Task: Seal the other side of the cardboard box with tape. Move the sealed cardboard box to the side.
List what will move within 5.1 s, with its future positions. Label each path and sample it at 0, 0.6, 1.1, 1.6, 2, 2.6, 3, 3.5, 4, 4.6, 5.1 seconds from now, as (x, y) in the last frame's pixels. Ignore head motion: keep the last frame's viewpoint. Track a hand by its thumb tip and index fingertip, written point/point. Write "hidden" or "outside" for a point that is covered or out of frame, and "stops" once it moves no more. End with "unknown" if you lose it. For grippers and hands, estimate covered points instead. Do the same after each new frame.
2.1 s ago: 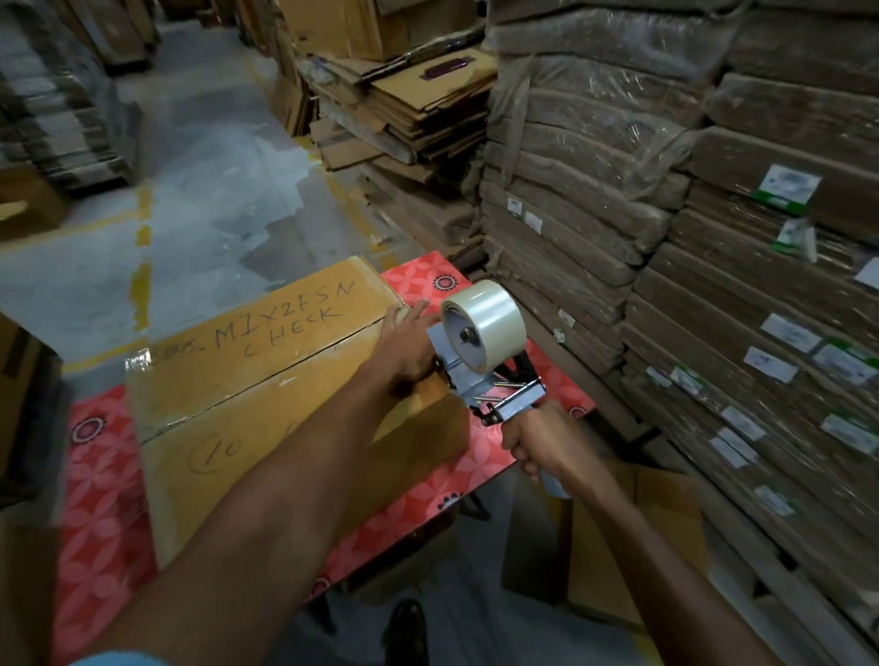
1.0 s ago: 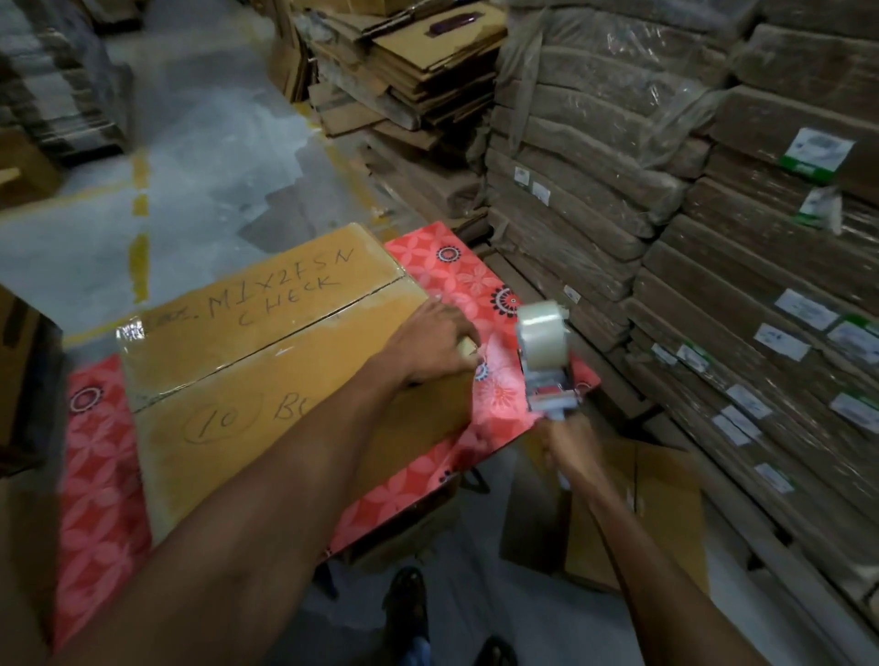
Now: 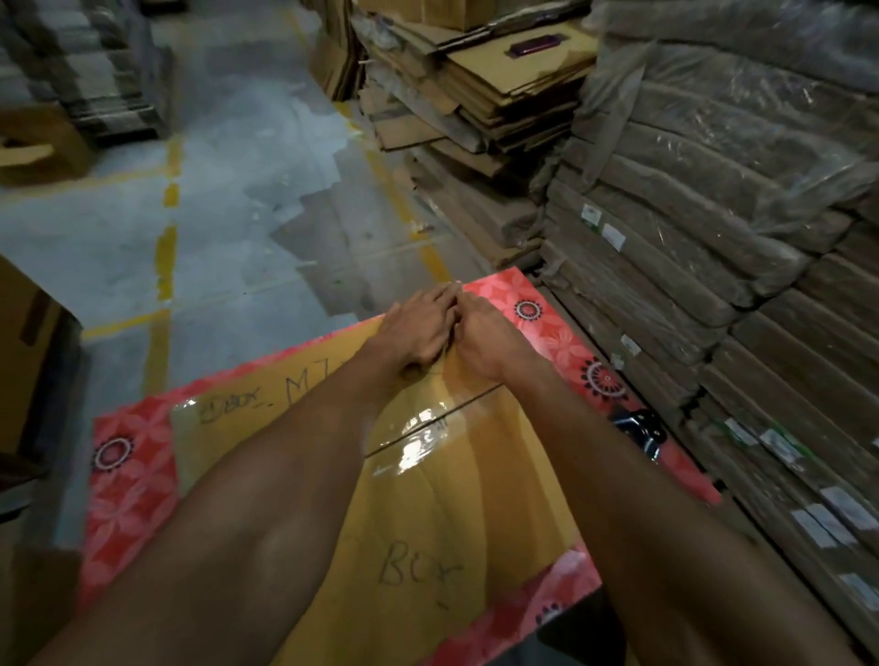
cardboard box with handwriting: (385, 474) (378, 473) (374, 473) (387, 494) (406, 509) (415, 525) (412, 520) (413, 532) (368, 533) (358, 568) hidden
left hand: (456, 306)/(457, 282) (463, 306)/(459, 282) (498, 366)/(498, 324) (547, 417)/(544, 373) (547, 420)/(521, 374) (382, 542)/(354, 478) (360, 553)/(336, 483) (295, 557)/(241, 504) (432, 621)/(367, 579) outside unknown
right hand: (463, 330)/(459, 302) (487, 388)/(500, 344) (502, 412)/(512, 362) (555, 481)/(560, 416) (584, 590)/(665, 523) (410, 526)/(391, 472) (420, 519)/(406, 455) (514, 548)/(507, 499) (520, 454)/(507, 419) (512, 510)/(528, 452) unknown

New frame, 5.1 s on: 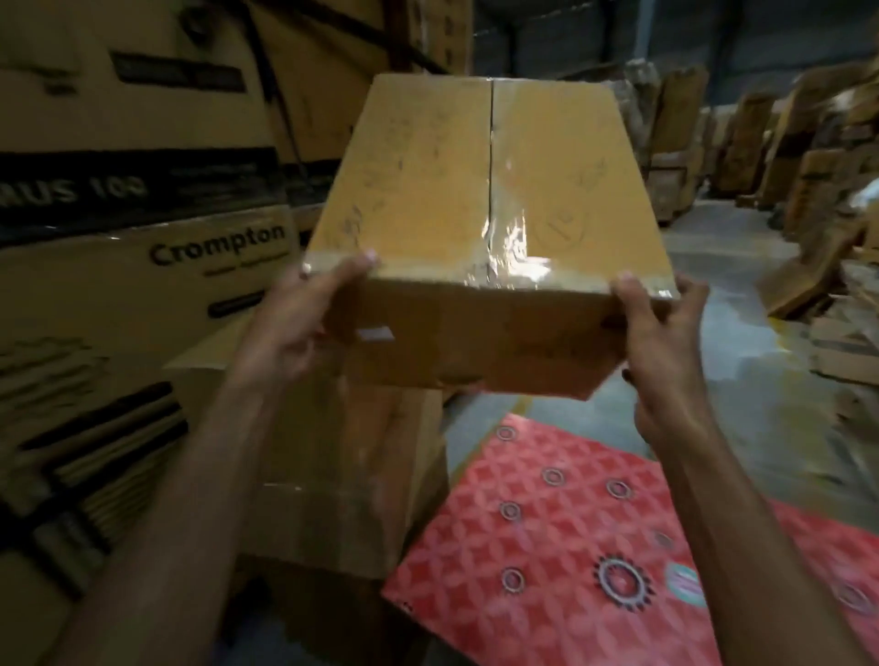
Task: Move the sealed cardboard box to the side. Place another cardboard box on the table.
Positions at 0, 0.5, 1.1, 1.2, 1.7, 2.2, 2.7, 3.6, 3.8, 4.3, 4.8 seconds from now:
cardboard box with handwriting: (488, 240) (219, 228) (193, 268) (193, 268) hidden hidden hidden hidden hidden hidden hidden
plain cardboard box with white stickers: outside outside outside outside outside outside outside hidden outside (732, 556) (673, 576)
left hand: (373, 260)/(369, 259) (157, 174)/(150, 187) (246, 168)/(242, 155) (351, 205)/(351, 192) outside outside outside unknown
right hand: (628, 271)/(654, 269) (349, 178)/(392, 182) (405, 202)/(411, 212) (464, 236)/(471, 243) outside outside outside unknown

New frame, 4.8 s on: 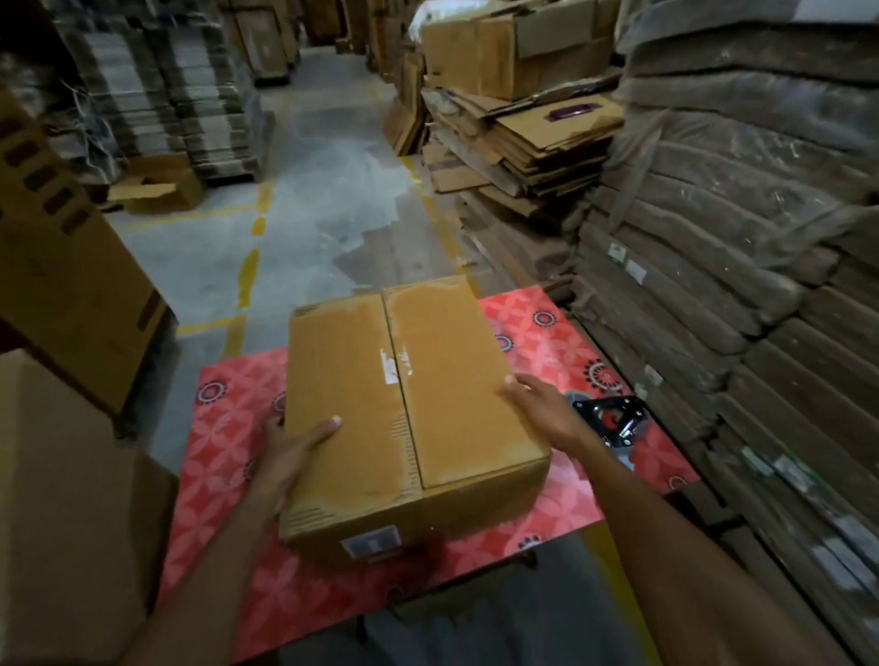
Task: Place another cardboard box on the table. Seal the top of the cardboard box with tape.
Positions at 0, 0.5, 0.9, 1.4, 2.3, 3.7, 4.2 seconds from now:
plain cardboard box with white stickers: (408, 419) (404, 413) (443, 413) (470, 414) stops
handheld tape dispenser: (611, 423) (605, 424) (611, 347) (437, 277) (416, 287) (416, 298) (412, 299)
left hand: (341, 420)/(306, 415) (340, 415)/(302, 385) (397, 426)/(346, 407) (391, 347)/(400, 365) (383, 321)/(383, 318) (369, 296)/(379, 292) (370, 305)/(379, 304)
right hand: (503, 382)/(503, 389) (597, 473)/(621, 482) (616, 379)/(617, 394) (463, 351)/(469, 345) (425, 349)/(429, 341) stops

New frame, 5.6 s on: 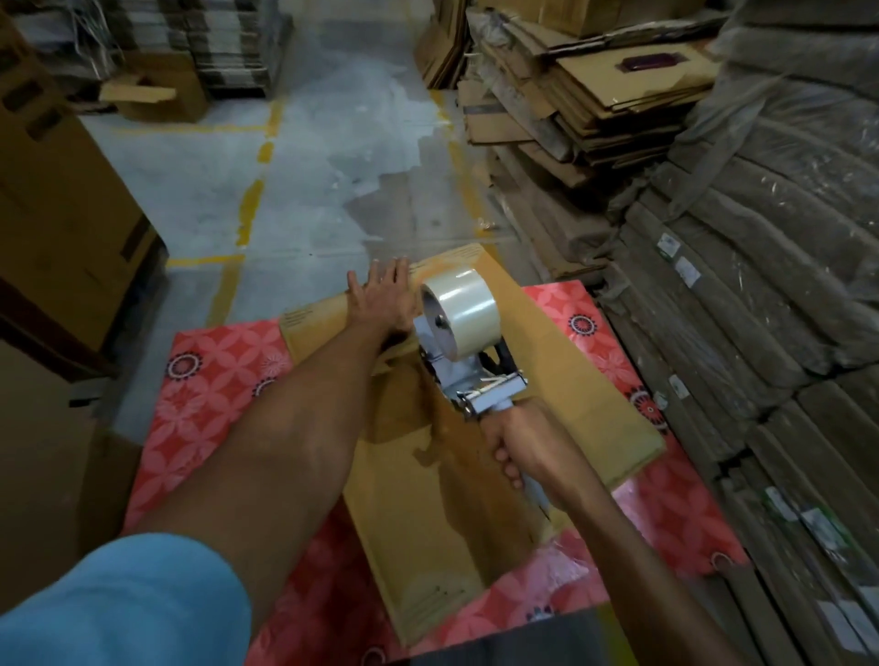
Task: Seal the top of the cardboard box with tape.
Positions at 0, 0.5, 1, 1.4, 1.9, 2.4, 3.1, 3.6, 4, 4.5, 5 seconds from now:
plain cardboard box with white stickers: (460, 433) (452, 418) (435, 392) (433, 399) (435, 400) stops
handheld tape dispenser: (467, 346) (519, 411) (547, 450) (553, 449) (602, 538) (592, 538) (676, 492) (659, 482) stops
left hand: (424, 310)/(401, 258) (461, 342)/(420, 297) (453, 305)/(405, 276) (478, 373)/(440, 322) (493, 362)/(441, 323) (537, 454)/(533, 399) (545, 490)/(533, 404) (548, 466)/(529, 400) (399, 307)/(383, 275) (376, 272)/(380, 250) (411, 324)/(406, 286)
right hand: (493, 446)/(494, 448) (553, 537)/(556, 530) (581, 555)/(590, 565) (603, 590)/(608, 606) outside outside (647, 569)/(647, 578) (669, 525)/(700, 516) (421, 348)/(423, 340) (380, 305)/(386, 274) (418, 362)/(426, 328)

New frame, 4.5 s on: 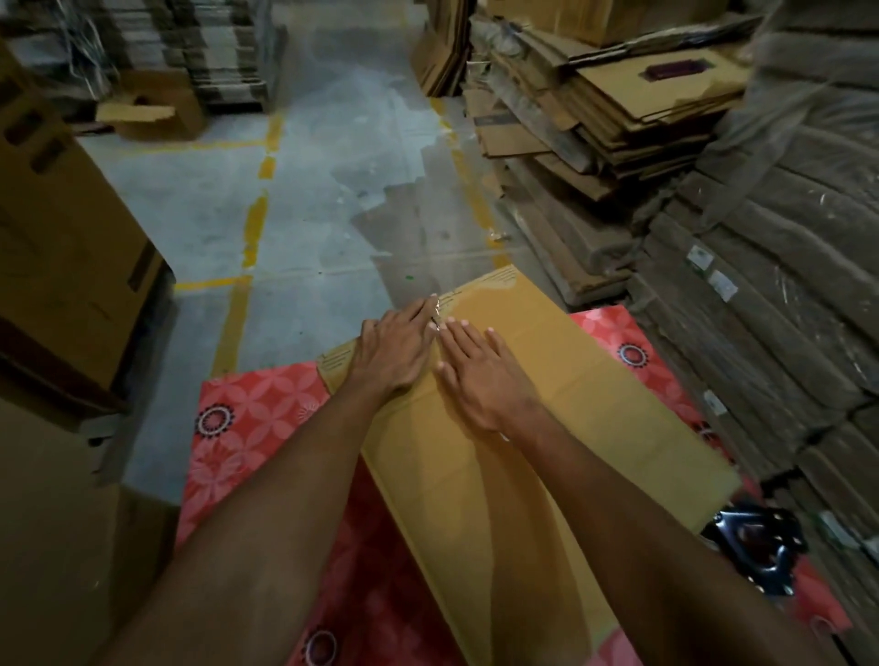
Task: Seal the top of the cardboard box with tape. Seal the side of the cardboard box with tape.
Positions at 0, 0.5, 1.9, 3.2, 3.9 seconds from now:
plain cardboard box with white stickers: (515, 460) (528, 482) (565, 587) (545, 616) (526, 606)
handheld tape dispenser: (755, 545) (755, 545) (755, 545) (774, 500) (720, 426)
left hand: (432, 323)/(432, 295) (479, 383)/(468, 339) (567, 538)/(526, 453) (696, 569)/(663, 482) (594, 430)/(615, 450)
right hand: (443, 363)/(444, 325) (499, 434)/(495, 387) outside/(703, 610) (777, 558)/(763, 578) (719, 573)/(718, 549)

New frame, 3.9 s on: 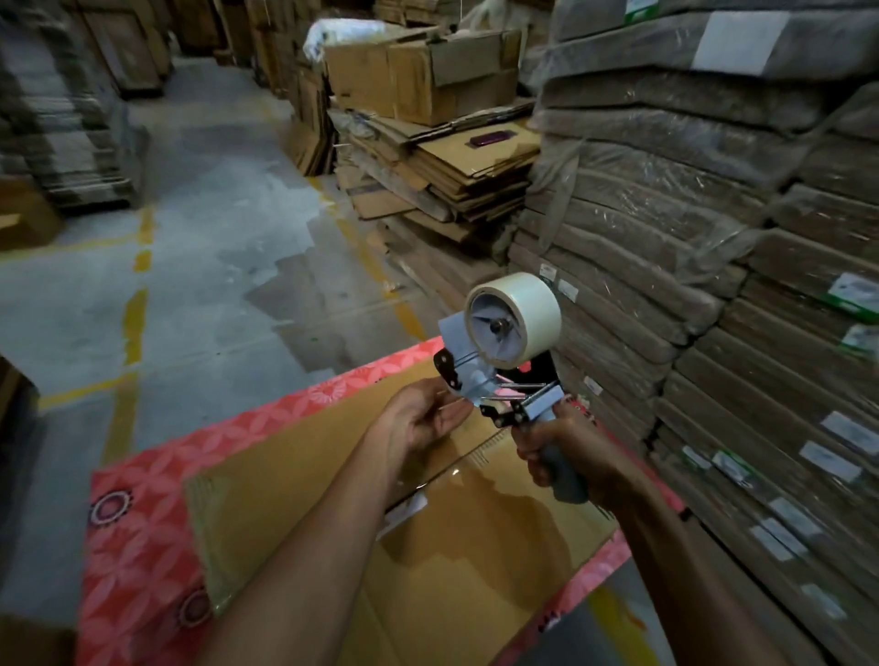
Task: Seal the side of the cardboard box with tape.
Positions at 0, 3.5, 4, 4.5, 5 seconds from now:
plain cardboard box with white stickers: (405, 522) (407, 543) (408, 543) (419, 550) (444, 566)
handheld tape dispenser: (505, 357) (598, 450) (621, 487) (643, 523) (666, 560)
left hand: (452, 397)/(458, 400) (501, 416)/(489, 367) (532, 398)/(499, 367) (587, 452)/(556, 443) (608, 475)/(593, 486)
right hand: (522, 451)/(522, 438) (632, 516)/(643, 548) unknown

